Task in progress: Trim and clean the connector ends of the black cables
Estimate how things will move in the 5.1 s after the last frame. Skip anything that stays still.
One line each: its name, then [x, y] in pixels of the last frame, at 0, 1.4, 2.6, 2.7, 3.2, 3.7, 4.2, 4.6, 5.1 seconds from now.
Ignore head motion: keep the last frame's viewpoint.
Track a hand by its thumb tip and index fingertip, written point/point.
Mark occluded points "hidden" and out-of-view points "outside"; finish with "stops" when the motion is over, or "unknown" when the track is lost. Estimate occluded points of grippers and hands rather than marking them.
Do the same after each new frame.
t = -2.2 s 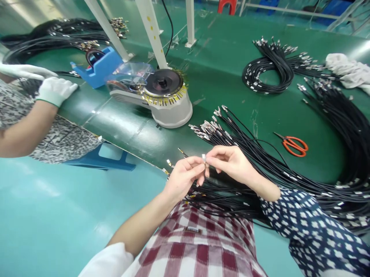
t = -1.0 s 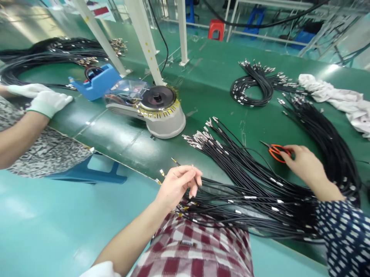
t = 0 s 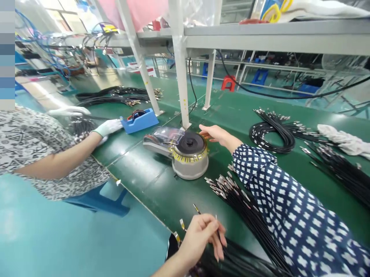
black cable with metal connector: [217, 221] [218, 223] [215, 232] [215, 230] [211, 218] [209, 213] [213, 215] [213, 212] [214, 218]
small yellow tape strips: [203, 134] [219, 155] [232, 217] [233, 219] [220, 206] [216, 199] [230, 210] [223, 220] [234, 213]
left hand: [218, 219]/[223, 232] [221, 221]/[226, 231] [232, 232]/[226, 236] [230, 231]/[225, 232] [217, 220]/[213, 220] [215, 216]/[211, 216] [216, 214]/[212, 212] [215, 213]/[212, 207] [222, 223]/[220, 223]
right hand: [198, 126]/[200, 134] [221, 156]/[220, 151] [235, 233]/[230, 228] [233, 231]/[233, 232] [224, 212]/[221, 212] [217, 202]/[215, 201] [230, 216]/[228, 213] [224, 225]/[223, 223] [235, 225]/[233, 221]

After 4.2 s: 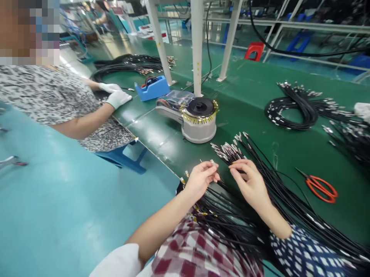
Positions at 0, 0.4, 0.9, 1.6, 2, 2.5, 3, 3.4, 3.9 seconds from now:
black cable with metal connector: [215, 168] [216, 166] [215, 168] [218, 179] stops
small yellow tape strips: [231, 165] [223, 174] [234, 167] [221, 179] stops
left hand: [218, 166]/[214, 166] [217, 166]/[215, 163] [222, 171]/[220, 173] [223, 183]/[220, 185] [223, 182]/[220, 186] [223, 183]/[221, 186] [222, 182]/[221, 185] [220, 180]/[219, 187] [219, 178]/[219, 183]
right hand: [230, 170]/[228, 169] [224, 177]/[223, 176] [233, 175]/[232, 173] [223, 178]/[232, 177] [222, 178]/[230, 176] [221, 178]/[230, 177] [220, 176]/[230, 178] [220, 177]/[229, 178] [230, 174]/[235, 172]

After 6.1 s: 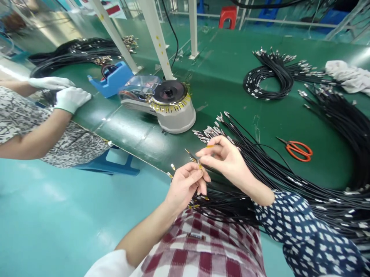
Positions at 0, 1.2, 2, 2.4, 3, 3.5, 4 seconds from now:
black cable with metal connector: [200, 165] [212, 166] [206, 168] stops
small yellow tape strips: [200, 165] hidden [208, 170] [208, 171] [208, 167] stops
left hand: [203, 169]/[201, 173] [209, 156]/[210, 156] [215, 172]/[208, 174] [216, 173]/[207, 176] [205, 167]/[207, 172] [207, 168]/[206, 171] [209, 171]/[205, 175]
right hand: [201, 157]/[211, 147] [224, 172]/[226, 163] [210, 169]/[211, 169] [208, 170]/[209, 171] [212, 164]/[209, 167] [209, 165]/[208, 169] [205, 166]/[207, 171]

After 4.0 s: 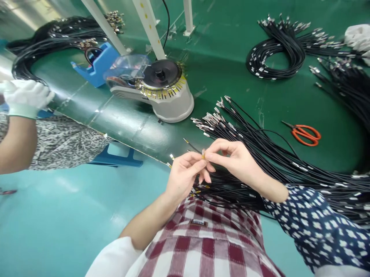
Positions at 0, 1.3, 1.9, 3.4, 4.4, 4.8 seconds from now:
left hand: [208, 159]/[205, 163] [209, 153]/[205, 154] [195, 195]/[196, 194] [192, 178]/[192, 187] [193, 172]/[193, 181] [194, 171]/[194, 181]
right hand: [205, 154]/[207, 159] [226, 140]/[218, 143] [257, 184]/[255, 184] [199, 181]/[202, 188] [198, 178]/[202, 187] [197, 174]/[202, 185]

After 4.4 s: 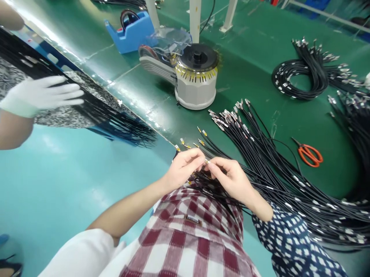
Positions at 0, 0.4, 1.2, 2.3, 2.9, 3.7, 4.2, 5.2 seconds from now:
black cable with metal connector: [207, 162] [206, 160] [207, 154] hidden hidden hidden hidden hidden
black cable with metal connector: hidden hidden hidden [226, 153] [224, 142] [219, 144] [216, 143] [209, 144]
left hand: [207, 157]/[202, 166] [207, 157]/[203, 167] [209, 152]/[204, 162] [211, 151]/[215, 150] [213, 142]/[214, 143] [216, 141]/[217, 140] [215, 140]/[217, 136] [211, 139]/[211, 143]
right hand: [208, 165]/[208, 175] [207, 162]/[209, 173] [207, 156]/[207, 167] [241, 154]/[238, 151] [240, 149]/[238, 151] [222, 149]/[218, 151] [220, 148]/[216, 151] [223, 41]/[222, 46]

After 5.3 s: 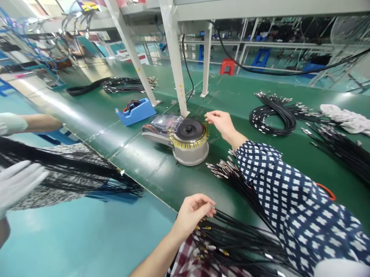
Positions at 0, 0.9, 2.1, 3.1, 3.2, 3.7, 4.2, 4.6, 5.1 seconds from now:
black cable with metal connector: [214, 208] [218, 200] [220, 205] [239, 207] [239, 210] [236, 213] stops
small yellow tape strips: [206, 120] [230, 192] [243, 200] [213, 175] [217, 173] [246, 213] [238, 218] [237, 219] [235, 216]
left hand: [214, 204]/[215, 206] [228, 201]/[225, 197] [233, 208]/[232, 207] [252, 209]/[249, 186] [248, 209]/[243, 200] [245, 223]/[238, 203] [242, 225]/[238, 205] stops
right hand: [205, 115]/[205, 118] [244, 193]/[231, 192] [245, 206]/[243, 204] [246, 169]/[213, 173] [245, 168]/[218, 172] [249, 217]/[249, 220] [239, 218]/[241, 222] [237, 218]/[239, 222] [235, 215]/[238, 222]

